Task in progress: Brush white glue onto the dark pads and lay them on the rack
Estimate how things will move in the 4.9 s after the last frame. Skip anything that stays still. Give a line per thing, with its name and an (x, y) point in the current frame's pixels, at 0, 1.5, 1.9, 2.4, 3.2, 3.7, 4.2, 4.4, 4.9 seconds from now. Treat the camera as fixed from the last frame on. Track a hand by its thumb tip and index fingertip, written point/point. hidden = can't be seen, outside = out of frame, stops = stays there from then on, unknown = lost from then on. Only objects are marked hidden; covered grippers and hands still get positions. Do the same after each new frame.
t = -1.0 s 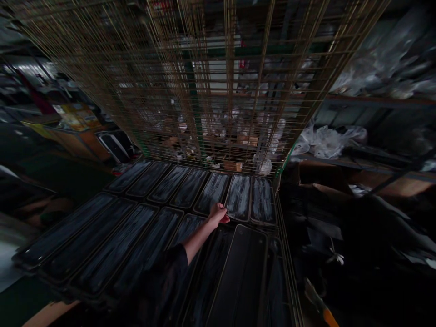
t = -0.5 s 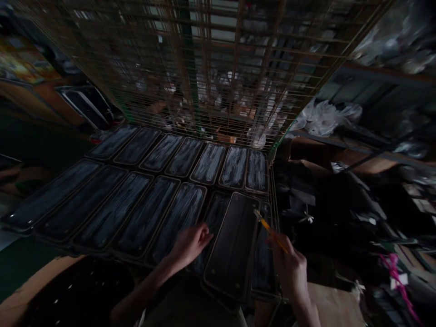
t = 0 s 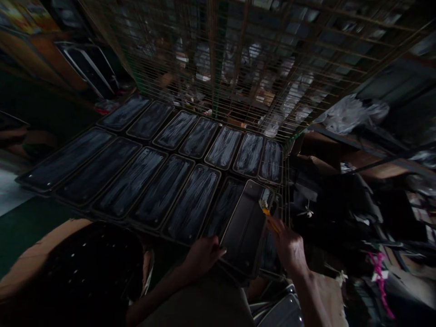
yellow-handled glue brush: (269, 215) (240, 254) (254, 212) (256, 200) (264, 207) (271, 212) (257, 275) (245, 284) (266, 263)
right hand: (270, 226)/(267, 219) (257, 266)/(247, 260) (265, 212)/(261, 210) (260, 208)/(256, 203) (265, 218)/(263, 212) (278, 227)/(275, 220) (265, 295)/(260, 279) (256, 304)/(250, 289) (277, 283)/(275, 272)

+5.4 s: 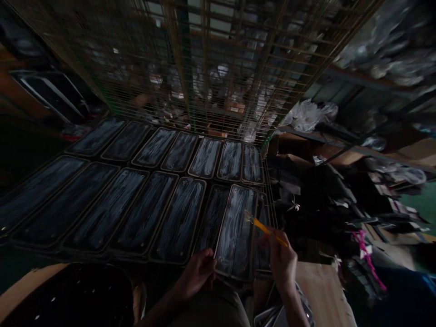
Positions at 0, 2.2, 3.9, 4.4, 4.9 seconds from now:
yellow-handled glue brush: (261, 226) (284, 231) hidden hidden outside
stack of dark pads: (236, 238) (237, 241) outside outside outside
dark rounded rectangular pad: (236, 231) (253, 163) stops
dark rounded rectangular pad: hidden (235, 233) outside outside outside
left hand: (219, 259)/(214, 263) (232, 218)/(229, 211) (291, 322)/(291, 309) (305, 312)/(304, 310) (303, 311)/(295, 305)
right hand: (274, 235)/(270, 229) (283, 251)/(278, 236) unknown

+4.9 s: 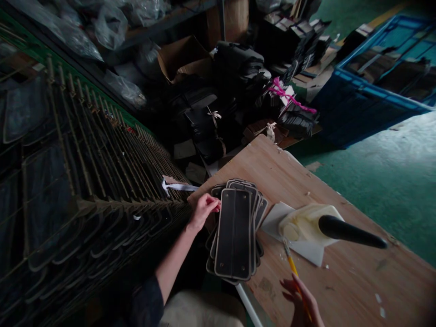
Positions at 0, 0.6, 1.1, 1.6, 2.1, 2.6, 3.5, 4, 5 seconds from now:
yellow-handled glue brush: (292, 263) (297, 246) (289, 257) (294, 260) (298, 262) (268, 254) (236, 257) (232, 222) (220, 223)
left hand: (220, 201)/(215, 204) (189, 244)/(186, 249) (191, 248)/(190, 251) (188, 256)/(188, 246) (191, 260)/(189, 260) (201, 269)/(198, 276) (214, 268)/(212, 275) stops
right hand: (296, 293)/(293, 274) (295, 251)/(293, 243) (292, 277)/(291, 263) unknown

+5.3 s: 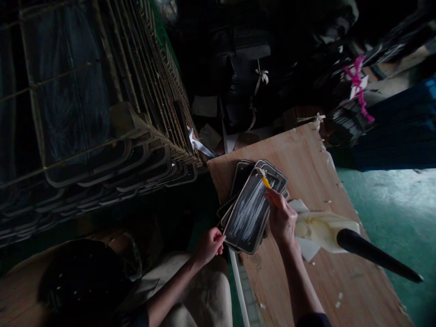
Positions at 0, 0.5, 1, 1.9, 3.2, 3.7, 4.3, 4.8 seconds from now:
yellow-handled glue brush: (267, 183) (264, 200) (244, 240) (271, 214) hidden hidden (273, 274) (291, 197)
dark rounded rectangular pad: (250, 210) (252, 209) (254, 206) (251, 206) (258, 248) outside outside outside
right hand: (269, 200)/(266, 191) (272, 217)/(267, 209) (251, 257)/(244, 248) (276, 234)/(272, 225) unknown

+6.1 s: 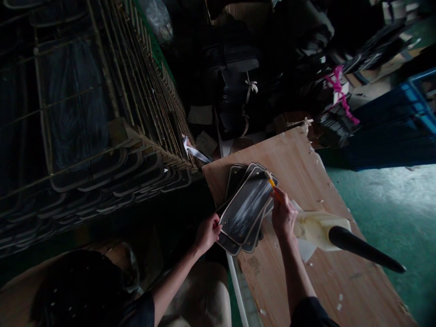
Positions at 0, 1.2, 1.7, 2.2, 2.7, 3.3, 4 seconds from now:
yellow-handled glue brush: (273, 184) (240, 238) (257, 227) (250, 236) (264, 193) (284, 189) (279, 202)
dark rounded rectangular pad: (247, 205) (249, 203) (250, 205) (251, 205) (253, 203) (256, 203) (258, 206)
right hand: (275, 197)/(273, 189) (253, 251)/(248, 241) (261, 244)/(258, 234) (262, 247)/(258, 238) (275, 201)/(271, 196) (291, 199)/(289, 193) (283, 213)/(282, 206)

